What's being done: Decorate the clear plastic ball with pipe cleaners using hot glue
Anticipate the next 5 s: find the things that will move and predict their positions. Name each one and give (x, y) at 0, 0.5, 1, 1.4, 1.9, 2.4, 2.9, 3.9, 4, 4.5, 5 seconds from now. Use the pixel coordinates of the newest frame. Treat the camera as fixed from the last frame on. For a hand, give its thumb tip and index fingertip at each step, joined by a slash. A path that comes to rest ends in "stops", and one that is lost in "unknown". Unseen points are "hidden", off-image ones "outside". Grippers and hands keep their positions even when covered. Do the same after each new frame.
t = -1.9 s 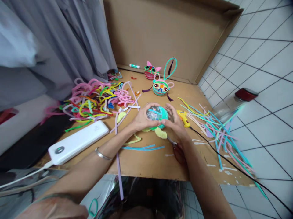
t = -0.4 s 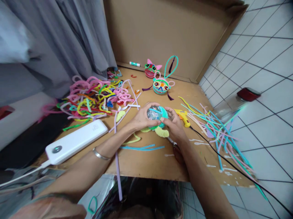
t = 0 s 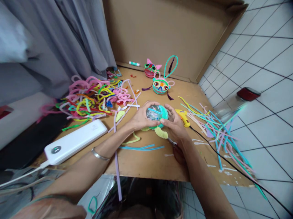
yellow hot glue gun: (183, 116) (183, 116) (182, 113) (180, 113) (188, 102) (185, 103) (183, 104) (185, 105) (186, 105) (184, 107) (177, 109)
left hand: (159, 123)/(159, 106) (159, 123)/(158, 105) (158, 122)/(157, 106) (158, 123)/(157, 106) (156, 116)/(156, 101) (158, 120)/(157, 101) (157, 119)/(156, 100) (156, 118)/(155, 99) (156, 118)/(155, 99) (157, 114)/(154, 100) (151, 101)/(151, 104)
right hand: (160, 119)/(164, 104) (161, 119)/(164, 105) (175, 109)/(179, 103) (177, 116)/(186, 116) (183, 107)/(188, 107) (180, 108)/(189, 105) (180, 111)/(188, 107) (185, 111)/(190, 109) (185, 111)/(190, 110) (182, 111)/(187, 110) (175, 114)/(179, 110)

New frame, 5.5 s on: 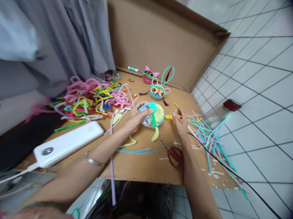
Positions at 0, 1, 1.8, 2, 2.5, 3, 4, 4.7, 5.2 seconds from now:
clear plastic ball with teal pipe cleaners and yellow ears: (152, 116) (158, 119) (155, 118) (150, 114) (154, 117) (158, 122) (152, 114) (147, 109) (147, 106)
yellow hot glue gun: (171, 117) (179, 124) stops
left hand: (153, 110)/(149, 104) (162, 127)/(159, 110) (154, 111)/(153, 107) (145, 103)/(148, 105) (148, 110)/(153, 111) (152, 113)/(157, 116) (144, 107)/(151, 108) (139, 105)/(147, 105) (139, 101)/(150, 102)
right hand: (173, 114)/(176, 108) (162, 122)/(164, 109) (174, 112)/(170, 108) (173, 115)/(174, 114) (167, 115)/(167, 111) (170, 113)/(169, 121) (176, 112)/(174, 112) (167, 116)/(167, 117) (156, 122)/(157, 109)

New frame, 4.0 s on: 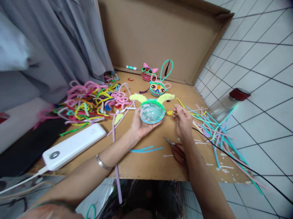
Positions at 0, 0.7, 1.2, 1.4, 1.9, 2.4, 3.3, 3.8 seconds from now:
clear plastic ball with teal pipe cleaners and yellow ears: (152, 112) (147, 107) (147, 104) (146, 104) (147, 107) (156, 115) stops
left hand: (144, 105)/(151, 106) (138, 103)/(148, 102) (138, 100)/(150, 99) (138, 99)/(149, 99) (137, 102)/(145, 99) (147, 108)/(155, 108) stops
right hand: (177, 107)/(175, 108) (168, 112)/(168, 113) (157, 119)/(158, 106) (160, 115)/(159, 121) (175, 110)/(179, 107) (168, 111)/(165, 109) (161, 118)/(159, 107) (161, 118)/(156, 111)

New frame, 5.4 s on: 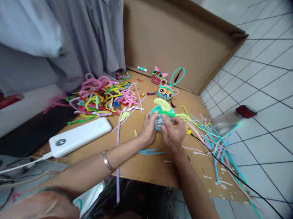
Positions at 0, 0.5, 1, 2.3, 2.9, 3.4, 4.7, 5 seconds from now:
left hand: (158, 111)/(155, 114) (161, 115)/(155, 111) (160, 116)/(155, 111) (158, 115)/(155, 111) (159, 116)/(156, 112) (157, 112)/(156, 114) (151, 111)/(159, 111) (152, 111)/(158, 111)
right hand: (164, 125)/(163, 115) (165, 126)/(164, 115) (165, 126)/(163, 115) (164, 127)/(163, 115) (163, 126)/(164, 113) (163, 125)/(163, 114) (184, 122)/(182, 122) (181, 125)/(180, 125)

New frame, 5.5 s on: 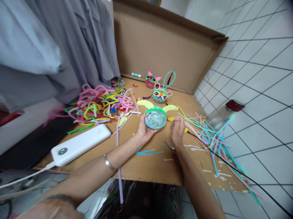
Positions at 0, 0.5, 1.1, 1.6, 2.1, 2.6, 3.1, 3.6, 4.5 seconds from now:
clear plastic ball with teal pipe cleaners and yellow ears: (155, 118) (154, 115) (155, 117) (155, 117) (161, 121) (164, 121) (163, 121) (165, 122) (163, 123)

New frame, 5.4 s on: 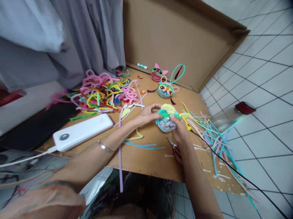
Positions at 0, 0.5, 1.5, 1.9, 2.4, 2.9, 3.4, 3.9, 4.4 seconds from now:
clear plastic ball with teal pipe cleaners and yellow ears: (167, 120) (167, 119) (158, 102) (161, 106) (162, 107) (161, 109) (165, 114) stops
yellow hot glue gun: (187, 124) (187, 124) (183, 118) (182, 118) (188, 121) stops
left hand: (161, 117)/(163, 109) (163, 116)/(165, 110) (148, 100)/(155, 99) (151, 103)/(159, 103) (153, 104)/(160, 104) (155, 106)/(157, 103) (160, 111)/(161, 106) (157, 109)/(160, 106) (160, 112)/(160, 105)
right hand: (170, 115)/(171, 112) (176, 112)/(172, 112) (182, 118)/(186, 118) (183, 124)/(183, 121) (190, 127)/(189, 120) (169, 107)/(166, 105) (171, 108)/(168, 108) stops

